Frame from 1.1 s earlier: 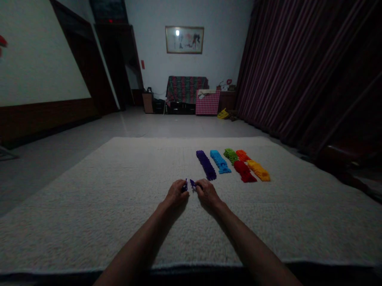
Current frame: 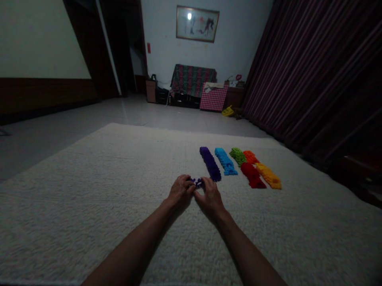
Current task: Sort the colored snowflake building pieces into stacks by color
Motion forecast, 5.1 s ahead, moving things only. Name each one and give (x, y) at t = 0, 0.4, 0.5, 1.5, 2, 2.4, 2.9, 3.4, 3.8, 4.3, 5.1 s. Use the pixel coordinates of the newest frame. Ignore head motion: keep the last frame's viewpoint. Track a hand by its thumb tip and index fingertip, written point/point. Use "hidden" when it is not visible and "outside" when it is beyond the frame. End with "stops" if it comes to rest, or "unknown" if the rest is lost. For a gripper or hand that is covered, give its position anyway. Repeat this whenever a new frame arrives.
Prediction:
purple triangle piece: (199, 184) (199, 184) (199, 184) (216, 180) (217, 179) (219, 181) (219, 181) (219, 181) (219, 181) hidden hidden
handful of purple triangle pieces: (192, 182) (193, 183) (194, 183) (193, 181) (192, 183) (188, 183) (188, 183) (184, 180) stops
left hand: (192, 187)/(194, 188) (193, 186)/(195, 191) (192, 186)/(195, 191) (192, 187)/(195, 187) (191, 187)/(195, 183) (185, 189)/(187, 173) (186, 190)/(191, 175) (185, 183)/(187, 171) (185, 183)/(187, 170) (185, 183)/(188, 171) (188, 184)/(188, 169)
right hand: (196, 190)/(199, 178) (194, 188)/(197, 179) (194, 188)/(197, 179) (210, 181)/(218, 174) (211, 179)/(219, 172) (203, 182)/(201, 173) (194, 187)/(191, 183) (200, 189)/(192, 180) (190, 191)/(191, 182) (201, 181)/(207, 173) (207, 179)/(208, 171)

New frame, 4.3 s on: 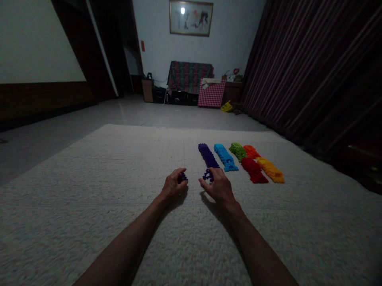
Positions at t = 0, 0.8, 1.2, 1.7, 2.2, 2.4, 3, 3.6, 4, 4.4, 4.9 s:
handful of purple triangle pieces: (183, 178) (186, 178) (191, 177) (194, 183) (210, 175) (217, 178) hidden hidden hidden hidden hidden
left hand: (184, 181)/(187, 169) (187, 183)/(187, 167) (192, 181)/(194, 175) (194, 180)/(193, 171) (193, 178)/(192, 172) (193, 179)/(193, 173) (193, 180)/(193, 174) (192, 181)/(193, 178) (194, 183)/(194, 181) (194, 155)/(194, 153) (212, 145)/(207, 142)
right hand: (201, 179)/(206, 170) (206, 176)/(208, 168) (199, 182)/(195, 174) (190, 188)/(188, 175) (204, 177)/(210, 167) (211, 178)/(220, 169) stops

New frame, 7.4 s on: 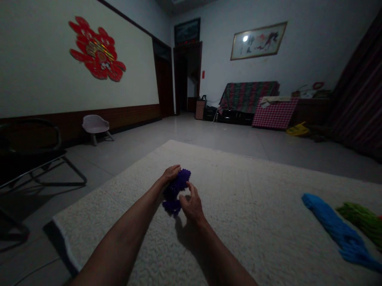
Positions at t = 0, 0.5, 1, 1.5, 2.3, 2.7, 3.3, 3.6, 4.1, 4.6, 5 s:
stack of purple pieces: (176, 191) (169, 186) (166, 185) (160, 184) stops
stack of blue pieces: (336, 227) (336, 227) (336, 227) (336, 227) (336, 227) (336, 227) (335, 227) (343, 234) (322, 234) (242, 218) (192, 202)
right hand: (183, 195)/(185, 181) (216, 218)/(210, 215) (215, 218)/(210, 216) (206, 221)/(197, 213) (219, 228)/(212, 218) (330, 243)/(355, 234) (334, 247)/(361, 243) (333, 246)/(369, 243) (312, 243)/(336, 230) (237, 228)/(247, 207) (190, 214)/(199, 194)

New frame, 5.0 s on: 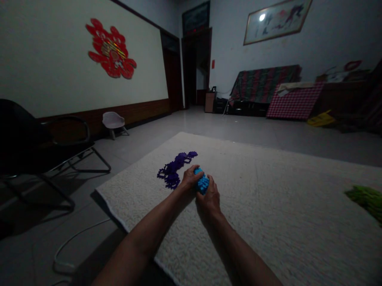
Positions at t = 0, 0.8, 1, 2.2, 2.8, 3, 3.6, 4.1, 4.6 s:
stack of blue pieces: (202, 181) (185, 163) (186, 164) (181, 167) stops
stack of green pieces: (366, 200) (366, 200) (366, 200) (366, 200) (366, 200) (366, 200) (379, 204) (367, 199) (351, 192)
left hand: (202, 173)/(199, 166) (190, 166)/(192, 160) (190, 174)/(193, 167) (228, 187)/(230, 185) (234, 176)/(233, 175) (248, 178)/(245, 176) (261, 183)/(257, 181) (267, 185)/(261, 183) (302, 201)/(297, 192)
right hand: (200, 191)/(208, 175) (198, 183)/(194, 180) (210, 192)/(206, 190) outside outside outside outside/(381, 195) unknown

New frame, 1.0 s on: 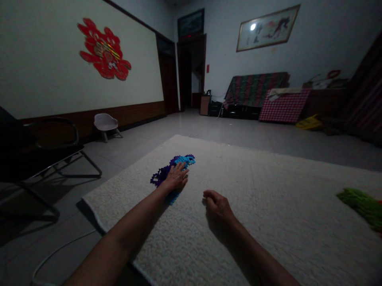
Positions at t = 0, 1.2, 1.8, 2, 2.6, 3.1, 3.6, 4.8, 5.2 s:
stack of blue pieces: (181, 168) (173, 171) stops
stack of green pieces: (362, 205) (362, 205) (362, 205) (362, 205) (369, 207) (359, 203) (345, 197) stops
stack of yellow pieces: outside outside outside outside outside outside hidden (302, 226) (302, 226)
left hand: (186, 179)/(188, 172) (224, 192)/(226, 189) (230, 181)/(229, 179) (244, 182)/(241, 180) (257, 187)/(253, 185) (262, 189)/(257, 187) (297, 204)/(292, 196) (277, 197)/(278, 195) (280, 192)/(278, 189)
right hand: (206, 198)/(202, 196) outside outside outside (377, 196)/(369, 197) unknown

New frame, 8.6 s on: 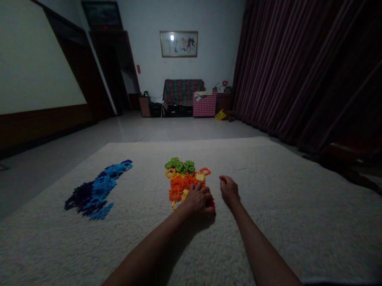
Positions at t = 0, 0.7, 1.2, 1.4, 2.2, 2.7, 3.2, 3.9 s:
stack of red pieces: (210, 206) (185, 206) stops
stack of green pieces: (180, 166) (180, 166) (180, 166) (180, 166) (180, 166) (169, 162) (156, 165) (150, 169)
stack of yellow pieces: (185, 195) (161, 206) (154, 188) (154, 188) (139, 187) (132, 189) stops
stack of orange pieces: (182, 186) (147, 186) (147, 184) (147, 184) (119, 188) stops
left hand: (214, 210)/(211, 202) (169, 174)/(170, 167) (205, 176)/(204, 174) (194, 178)/(194, 176) (154, 171)/(154, 167) (197, 165)/(196, 160) (175, 169)/(173, 165) (178, 161)/(178, 157)
right hand: (223, 181)/(219, 177) (216, 181)/(213, 177) (217, 181)/(213, 177) (216, 180)/(213, 177) (215, 180)/(212, 178) (214, 181)/(211, 179) (213, 181)/(211, 179) (211, 182)/(209, 180)

